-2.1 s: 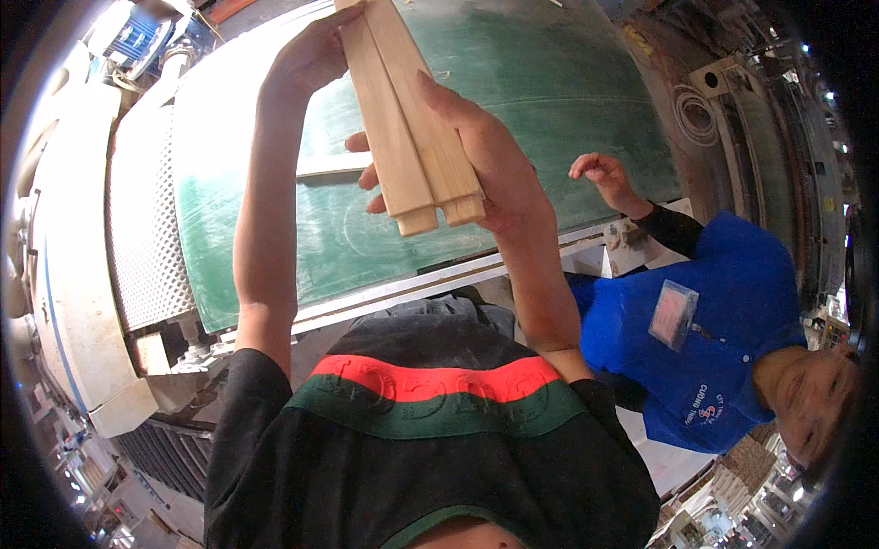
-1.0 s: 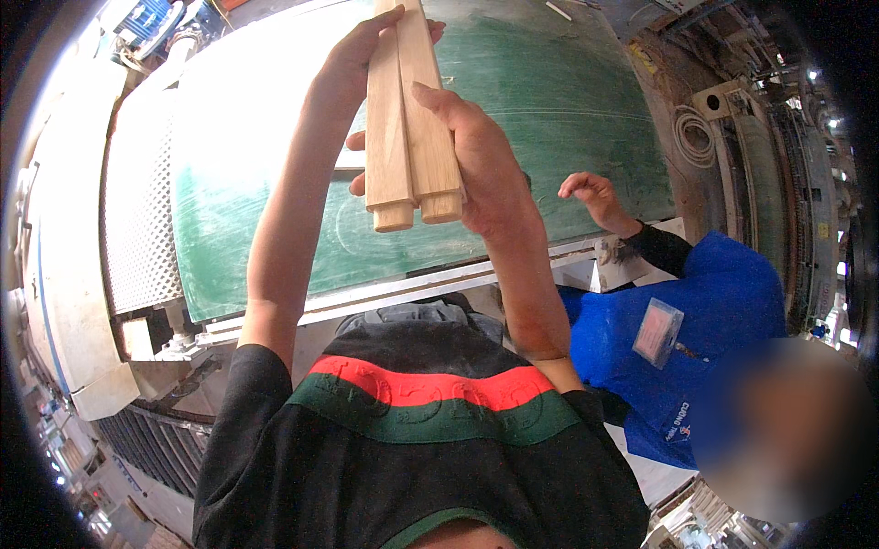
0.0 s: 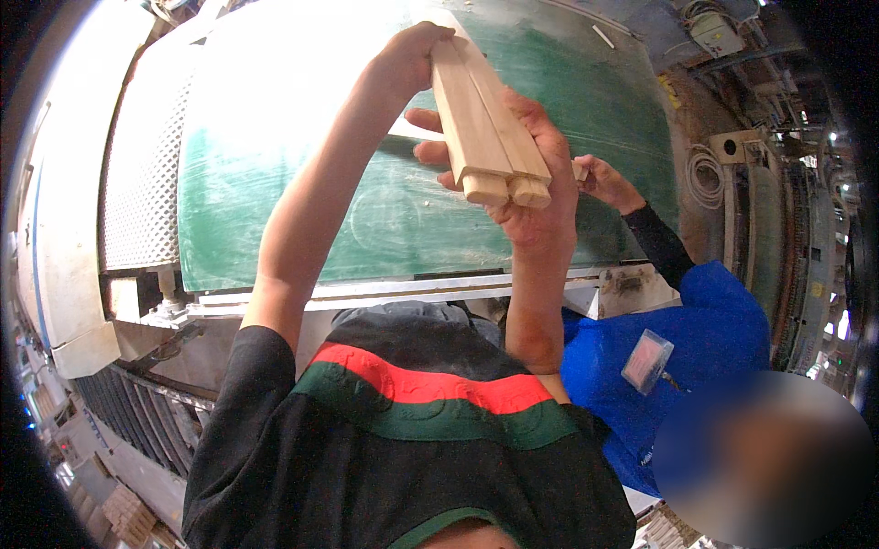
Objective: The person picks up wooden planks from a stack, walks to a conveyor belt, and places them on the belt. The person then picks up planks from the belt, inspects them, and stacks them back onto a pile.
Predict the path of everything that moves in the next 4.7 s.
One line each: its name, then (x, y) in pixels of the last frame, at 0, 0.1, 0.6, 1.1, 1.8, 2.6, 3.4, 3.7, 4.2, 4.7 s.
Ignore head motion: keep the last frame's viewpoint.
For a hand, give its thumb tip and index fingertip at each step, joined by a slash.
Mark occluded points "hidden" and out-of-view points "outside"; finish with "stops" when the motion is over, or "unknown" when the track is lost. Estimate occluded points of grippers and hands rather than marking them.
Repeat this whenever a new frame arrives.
curved wooden plank with tenon ends: (463, 107) (462, 106) (443, 100) (424, 104) (423, 185) (467, 205) (431, 121) (424, 107) (412, 115) (417, 120)
curved wooden plank with tenon ends: (497, 110) (498, 106) (482, 103) (455, 107) (505, 201) (549, 226) (490, 126) (476, 115) (465, 118) (468, 126)
left hand: (449, 27)/(460, 38) (449, 35)/(460, 45) (443, 56)/(457, 56) (436, 27)/(451, 31) (495, 227)/(534, 139) (502, 260)/(591, 162) (458, 104)/(513, 31) (449, 56)/(498, 6) (432, 78)/(484, 19) (462, 106)/(478, 62)
right hand: (522, 91)/(441, 85) (523, 88)/(442, 83) (516, 78)/(436, 80) (458, 145)/(424, 139) (412, 214)/(420, 162) (443, 241)/(447, 201) (405, 212)/(415, 199) (406, 212)/(414, 198) (404, 214)/(412, 199) (405, 207)/(413, 194)

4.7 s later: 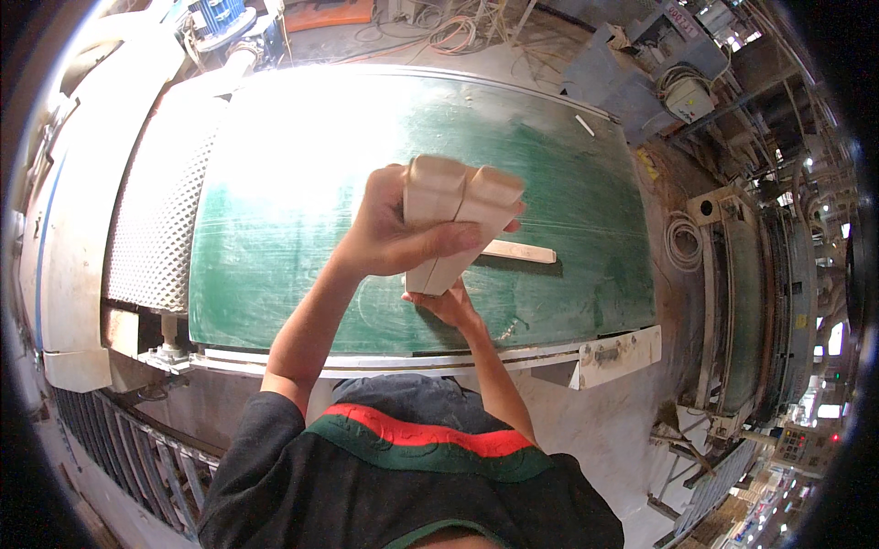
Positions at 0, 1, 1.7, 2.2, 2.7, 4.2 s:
curved wooden plank with tenon ends: (429, 226) (395, 282) (412, 288) (412, 288) (412, 288) hidden
curved wooden plank with tenon ends: (470, 233) (607, 208) (385, 368) (500, 517) outside outside
left hand: (475, 239)/(487, 200) (448, 289)/(447, 285) (361, 489)/(351, 459) outside outside outside
right hand: (408, 295)/(415, 283) (544, 290)/(539, 298) (473, 402)/(476, 399) (516, 464)/(515, 455) (559, 488)/(552, 487) outside

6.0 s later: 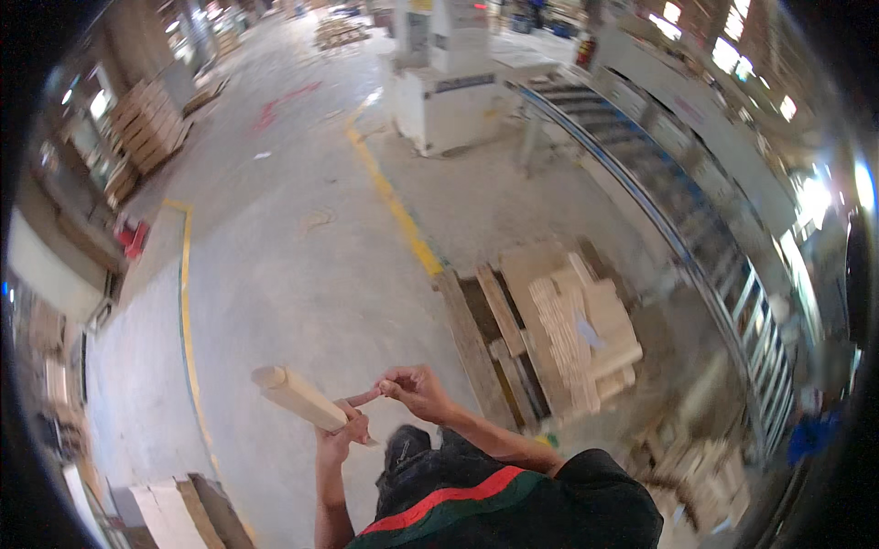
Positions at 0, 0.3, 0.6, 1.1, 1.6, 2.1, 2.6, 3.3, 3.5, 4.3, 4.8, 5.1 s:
curved wooden plank with tenon ends: (313, 404) (299, 258) (294, 149) (267, 193) (302, 84) (354, 63) (405, 37) (498, 22) (522, 28) (546, 60) stops
left hand: (362, 418)/(358, 424) (310, 239)/(311, 242) (301, 129)/(301, 135) (275, 163)/(273, 170) (311, 71)/(309, 74) (361, 52)/(357, 55) (411, 32)/(408, 33) (499, 20)/(500, 20) (522, 26)/(524, 27) (550, 52)/(553, 53) (539, 49)/(541, 49) (529, 49)/(529, 50)
right hand: (379, 385)/(377, 391) (322, 220)/(322, 227) (353, 114)/(355, 120) (337, 69)/(340, 70) (358, 46)/(360, 47) (405, 21)/(407, 23) (442, 19)/(443, 21) (509, 23)/(511, 25) (519, 34)/(520, 36) (538, 67)/(545, 74) stops

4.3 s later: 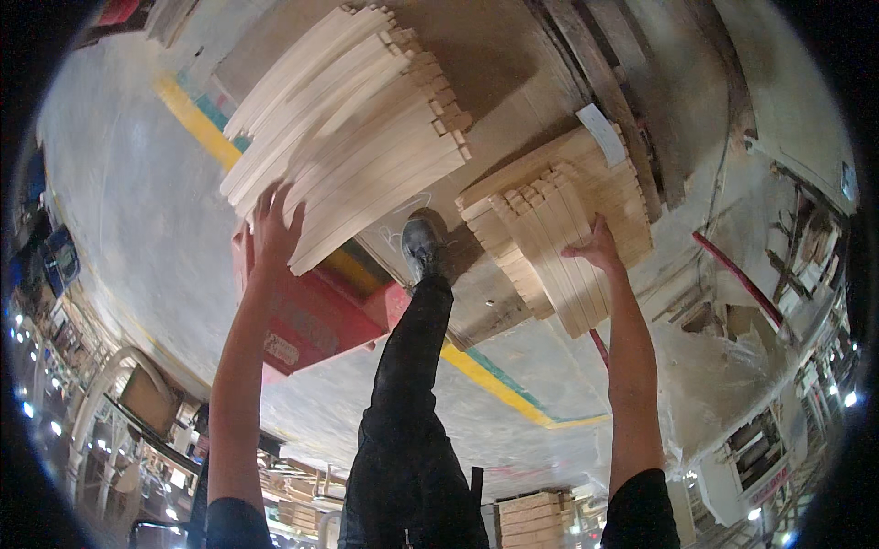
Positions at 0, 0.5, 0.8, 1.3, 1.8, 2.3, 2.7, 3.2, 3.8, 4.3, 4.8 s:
curved wooden plank with tenon ends: (593, 231) (591, 238) (588, 224) (589, 230) (650, 237) outside outside (581, 541) (639, 503) (683, 473) (734, 444)
left hand: (300, 203)/(291, 183) (348, 290)/(345, 276) (352, 321)/(352, 312) (351, 307)/(350, 300) (327, 321)/(327, 312) outside outside outside (645, 517)/(650, 512) (693, 486)/(697, 481) (750, 453)/(750, 449)
right hand: (566, 252)/(598, 213) (593, 231)/(599, 231) (591, 233)/(601, 230) (603, 228)/(606, 222) (652, 255)/(651, 251) outside/(476, 544) (506, 542)/(507, 534) (534, 539)/(536, 531) (613, 503)/(612, 499) (657, 473)/(656, 472) (715, 442)/(714, 441)

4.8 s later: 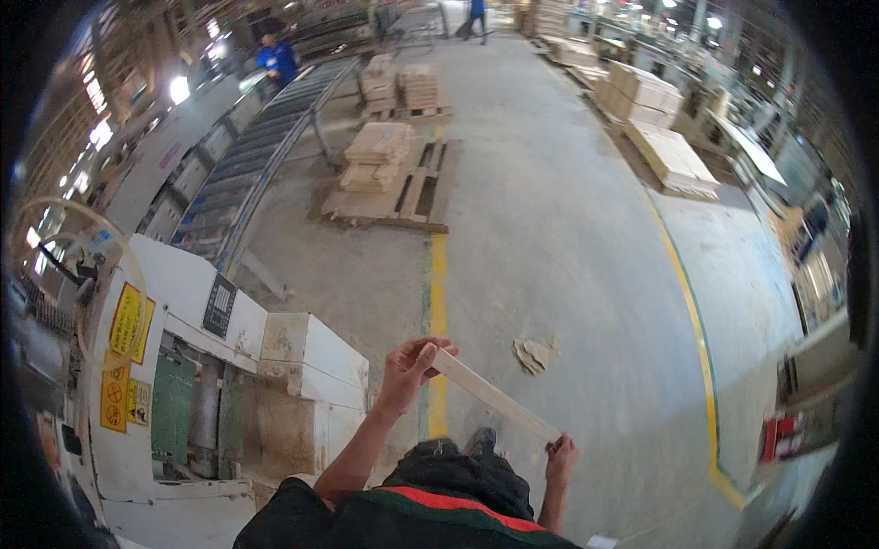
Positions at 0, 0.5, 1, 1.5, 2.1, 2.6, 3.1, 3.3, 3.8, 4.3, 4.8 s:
curved wooden plank with tenon ends: (494, 398) (486, 200) (513, 125) (469, 78) (417, 68) (364, 65) (333, 64) (323, 65) (315, 72) (309, 76) (308, 77)
left hand: (428, 345)/(437, 337) (423, 175)/(426, 180) (482, 93)/(482, 93) (448, 70)/(445, 70) (403, 52)/(400, 51) (357, 65)/(353, 67) (317, 66)/(314, 70) (313, 62)/(311, 65) (296, 80)/(296, 84) (305, 80)/(300, 87) (306, 79)/(301, 85)
right hand: (565, 435)/(556, 441) (556, 212)/(551, 216) (562, 157)/(558, 157) (505, 77)/(502, 79) (434, 79)/(435, 80) (372, 60)/(372, 62) (355, 57)/(355, 58) (343, 61)/(342, 65) (313, 71)/(315, 75) stops

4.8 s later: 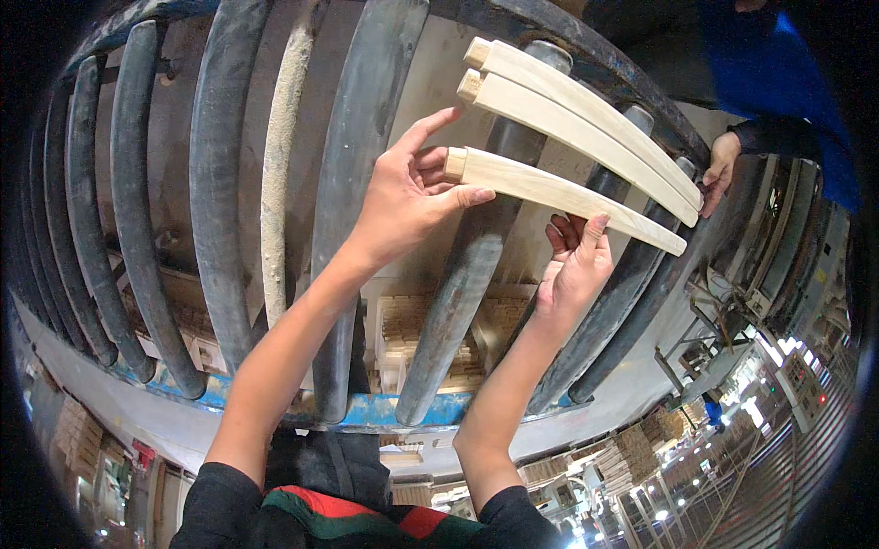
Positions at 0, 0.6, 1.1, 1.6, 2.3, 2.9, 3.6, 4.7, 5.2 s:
curved wooden plank with tenon ends: (588, 141) (588, 141) (588, 141) (588, 141) (588, 141) (588, 141) (628, 229) (497, 356) (504, 494)
curved wooden plank with tenon ends: (570, 196) (565, 222) (577, 170) (576, 165) (587, 173) (591, 160) (579, 274) (437, 418) outside
left hand: (486, 194)/(462, 114) (444, 204)/(442, 180) (483, 153)/(455, 82) (473, 147)/(452, 84) (439, 129)/(426, 82) (419, 77)/(425, 74) (261, 147)/(290, 134) (259, 237)/(284, 223) (395, 397)/(404, 334)
right hand: (605, 216)/(582, 212) (597, 237)/(577, 218) (617, 188)/(596, 172) (616, 183)/(596, 168) (604, 179)/(587, 161) (604, 152)/(579, 129) (719, 436)/(749, 346) outside unknown

